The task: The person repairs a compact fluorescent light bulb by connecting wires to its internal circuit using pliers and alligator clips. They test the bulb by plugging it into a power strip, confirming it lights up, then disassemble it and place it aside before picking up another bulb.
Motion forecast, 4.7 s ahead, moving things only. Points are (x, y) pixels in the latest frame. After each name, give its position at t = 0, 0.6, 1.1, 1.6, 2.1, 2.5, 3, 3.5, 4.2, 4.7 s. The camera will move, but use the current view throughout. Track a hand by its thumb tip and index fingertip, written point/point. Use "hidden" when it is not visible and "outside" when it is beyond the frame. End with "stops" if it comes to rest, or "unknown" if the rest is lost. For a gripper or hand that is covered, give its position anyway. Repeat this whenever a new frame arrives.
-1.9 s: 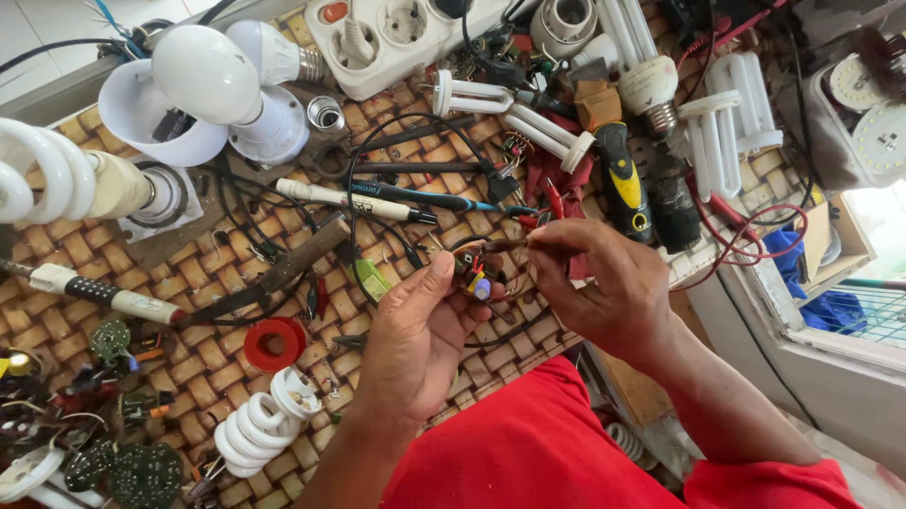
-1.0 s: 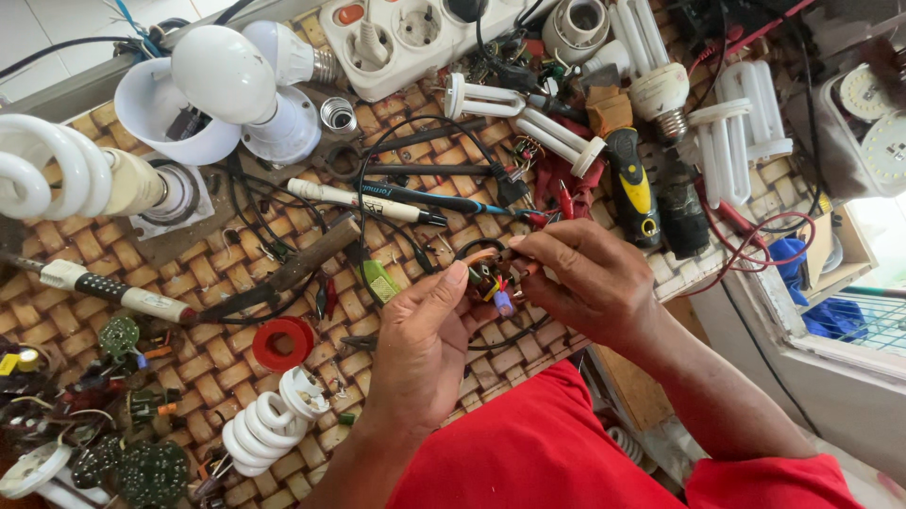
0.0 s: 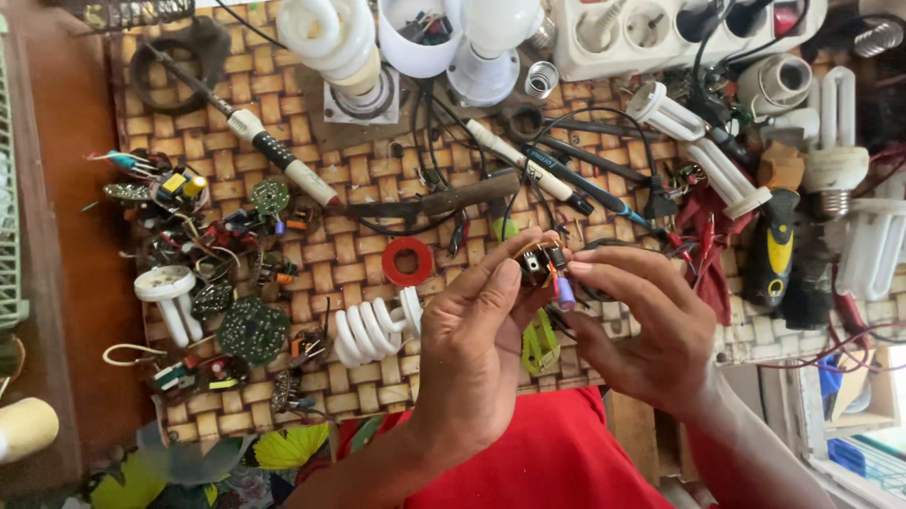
small round circuit board with purple capacitor: (545, 269) (600, 248) (499, 262) (469, 271) (466, 331) (404, 374) (414, 372) (428, 379) (422, 369) (392, 370)
white spiral fluorescent bulb: (378, 327) (378, 327) (378, 327) (386, 317) (361, 361) (350, 377) (372, 381) (381, 380) (334, 361) (348, 380)
left hand: (514, 270)/(535, 237) (520, 316)/(536, 242) (322, 428)/(375, 339) (418, 345)/(389, 281) (385, 397)/(387, 317) (386, 421)/(392, 328) (414, 425)/(412, 337) (419, 425)/(419, 340) (375, 407)/(364, 316) (401, 428)/(393, 335)
right hand: (572, 307)/(580, 270) (622, 252)/(633, 229) (519, 267)/(521, 249) (489, 275)/(493, 259) (485, 335)/(486, 304) (428, 369)/(424, 343) (438, 365)/(433, 345) (453, 374)/(446, 351) (448, 364)/(443, 339) (411, 369)/(402, 347)

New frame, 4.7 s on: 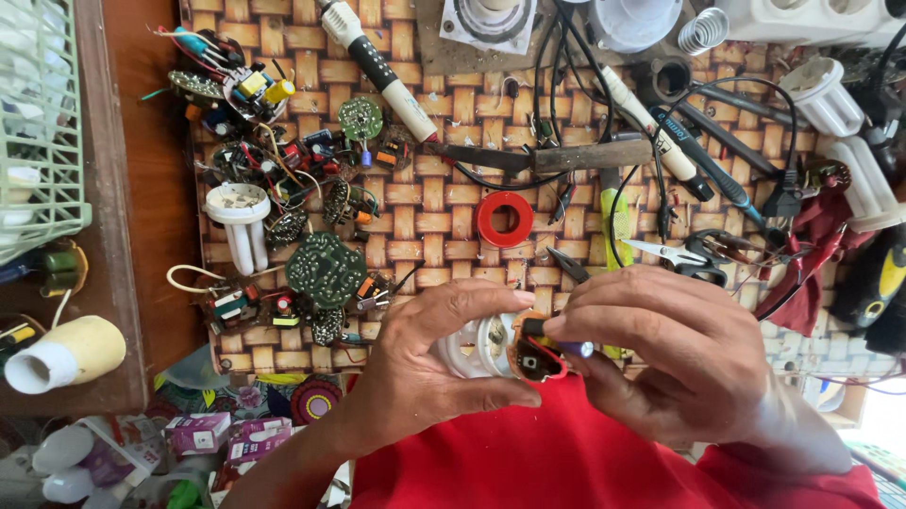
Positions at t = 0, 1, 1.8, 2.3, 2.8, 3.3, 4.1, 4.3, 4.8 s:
small round circuit board with purple capacitor: (545, 351) (539, 350) (502, 305) (504, 306) (519, 308) (519, 296) (516, 289) (519, 295) (535, 296)
white spiral fluorescent bulb: (476, 349) (483, 349) (480, 336) (480, 346) (485, 351) (492, 356) (493, 349) (491, 344) (496, 327)
left hand: (530, 408)/(523, 305) (545, 399)/(534, 306) (506, 350)/(504, 279) (504, 345)/(501, 275) (513, 350)/(514, 284) (507, 330)/(528, 289) (506, 321)/(518, 262) (516, 334)/(510, 270) (546, 330)/(520, 260)
right hand: (572, 354)/(557, 327) (574, 354)/(558, 329) (546, 337)/(555, 309) (592, 320)/(562, 302) (615, 331)/(559, 306) (580, 304)/(560, 301) (565, 311)/(567, 303) (570, 322)/(576, 304) (589, 321)/(590, 295)

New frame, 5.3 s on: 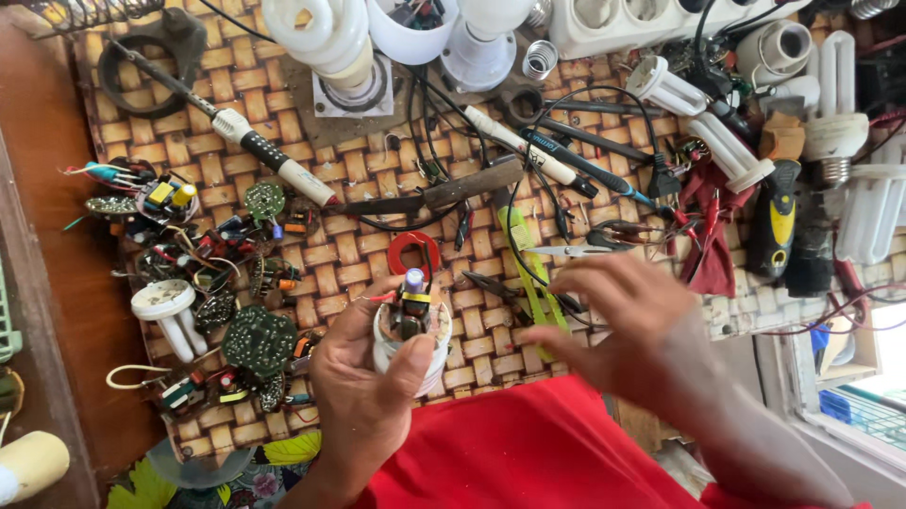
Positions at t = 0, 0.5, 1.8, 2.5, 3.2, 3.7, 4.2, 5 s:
small round circuit board with purple capacitor: (412, 307) (405, 298) (398, 298) (384, 296) (395, 295) (405, 299) (417, 317) (420, 314)
white spiral fluorescent bulb: (412, 353) (410, 355) (405, 375) (393, 374) (402, 369) (409, 368) (406, 390) (412, 388)
black-handled needle-nose pliers: (507, 297) (507, 297) (554, 290) (496, 310) (486, 313) (492, 323) (495, 330) (509, 328)
left hand: (425, 343)/(406, 282) (411, 335)/(412, 284) (384, 341)/(419, 287) (372, 333)/(413, 289) (387, 334)/(417, 288) (399, 334)/(423, 288) (405, 352)/(440, 329) (409, 346)/(439, 323)
right hand: (520, 345)/(555, 289) (538, 297)/(547, 282) (560, 298)/(525, 272) (484, 322)/(503, 316) (476, 326)/(499, 321) (481, 335)/(520, 340) (495, 342)/(533, 331) (510, 342)/(545, 328)

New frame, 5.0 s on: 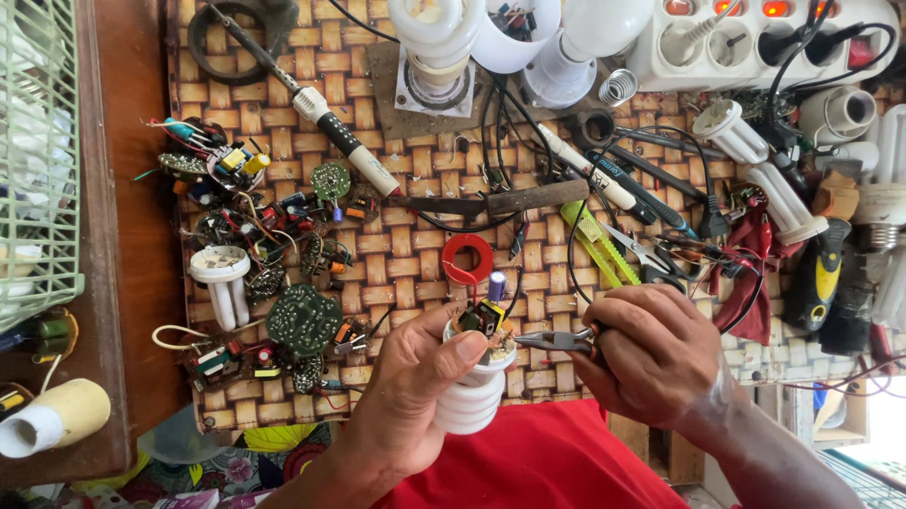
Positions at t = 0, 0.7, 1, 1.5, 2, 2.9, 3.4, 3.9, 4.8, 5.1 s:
small round circuit board with purple capacitor: (486, 314) (489, 332) (488, 331) (461, 309) (460, 318) (466, 314) (463, 309) (453, 305) (465, 307) (465, 309)
white spiral fluorescent bulb: (470, 386) (453, 398) (454, 399) (456, 388) (458, 391) (461, 387) (466, 373) stops
black-handled needle-nose pliers: (566, 341) (555, 344) (566, 344) (539, 339) (538, 338) (542, 341) (543, 335) (556, 326) (552, 340) (551, 334)
left hand: (477, 343)/(498, 326) (483, 364)/(505, 335) (477, 361)/(492, 350) (449, 336)/(477, 324) (455, 354)/(477, 330) (459, 349)/(484, 332) (466, 344)/(468, 289) (458, 338)/(461, 292) (471, 344)/(472, 303) (466, 345)/(476, 301)
right hand: (570, 354)/(604, 345) (569, 359)/(599, 342) (567, 366)/(577, 365) (535, 352)/(570, 359) (537, 352)/(561, 354) (540, 352)/(555, 355) (537, 348)/(572, 354) (551, 340)/(577, 344) (553, 352)/(594, 359) (553, 352)/(594, 356)

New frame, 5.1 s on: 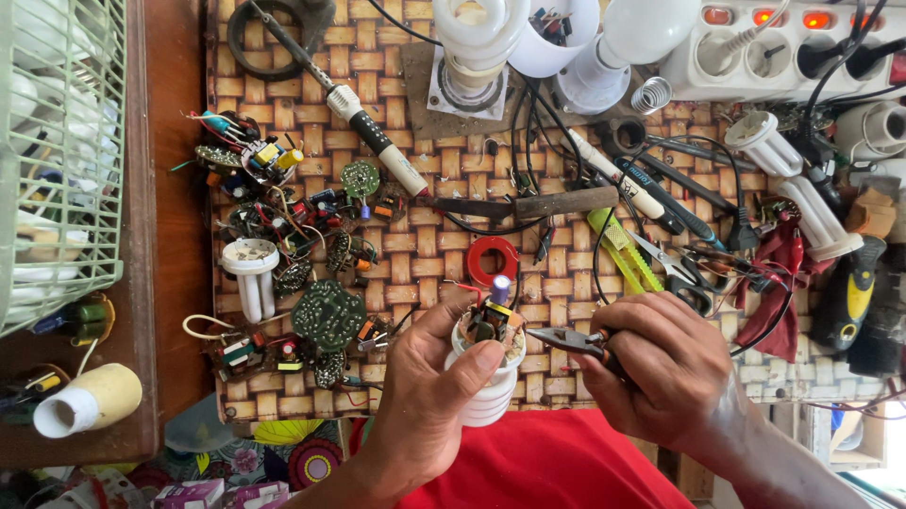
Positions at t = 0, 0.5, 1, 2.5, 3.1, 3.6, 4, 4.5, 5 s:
white spiral fluorescent bulb: (486, 379) (485, 372) (477, 369) (478, 382) (479, 394) (471, 382) (471, 383) (466, 375) (462, 368)
black-handled needle-nose pliers: (579, 342) (570, 357) (573, 340) (569, 354) (562, 350) (558, 351) (554, 349) stops
left hand: (494, 349)/(503, 305) (509, 345)/(501, 298) (507, 348)/(500, 309) (489, 352)/(498, 304) (493, 357)/(509, 325) (484, 352)/(487, 302) (488, 362)/(495, 312) (491, 358)/(489, 305) (494, 355)/(484, 301)
right hand: (582, 360)/(622, 366) (576, 373)/(618, 371) (575, 357)/(606, 352) (572, 367)/(614, 370) (569, 365)/(610, 353) (559, 365)/(598, 356) (558, 361)/(592, 360) (552, 360)/(579, 352) (561, 356)/(599, 359)

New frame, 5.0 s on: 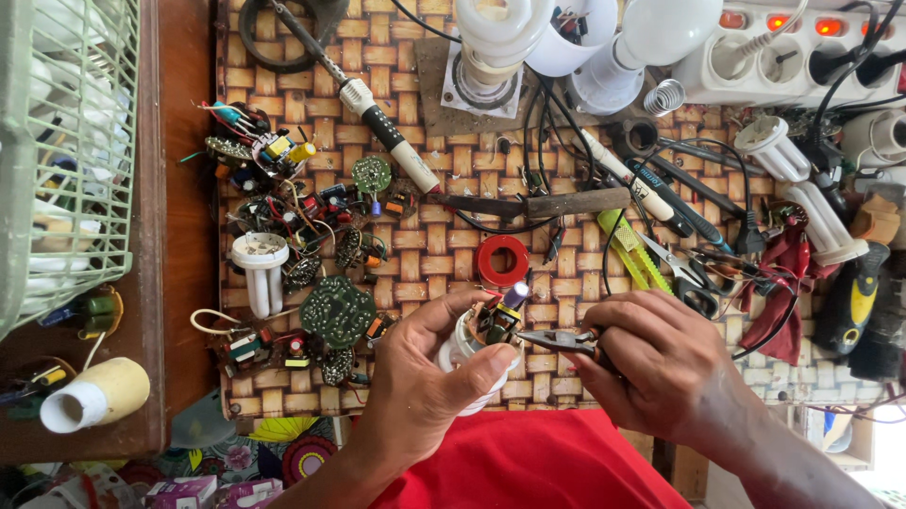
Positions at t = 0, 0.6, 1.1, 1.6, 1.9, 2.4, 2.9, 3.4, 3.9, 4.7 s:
small round circuit board with purple capacitor: (501, 317) (496, 314) (502, 324) (499, 329) (518, 337) (539, 341) (542, 341) (498, 329) (514, 324) (505, 315)
white spiral fluorescent bulb: (473, 366) (479, 370) (479, 372) (460, 355) (472, 359) (491, 358) (495, 358) (454, 350) (472, 347) (480, 336)
black-handled needle-nose pliers: (569, 342) (573, 349) (573, 357) (580, 307) (566, 301) (552, 291) (552, 291) (571, 299) (605, 311) (553, 341)
left hand: (506, 354)/(495, 299) (502, 353)/(493, 297) (507, 361)/(503, 307) (519, 367)/(494, 305) (534, 362)/(501, 306) (554, 361)/(515, 309) (561, 362)/(522, 309) (516, 356)/(485, 298) (530, 338)/(492, 300) (505, 333)/(485, 295)
right hand: (575, 356)/(612, 360) (571, 363)/(608, 364) (566, 373)/(584, 372) (571, 329)/(606, 330) (560, 335)/(580, 307) (561, 361)/(550, 306) (566, 359)/(555, 319) (567, 327)/(586, 307) (605, 321)/(625, 316) (552, 362)/(578, 349)

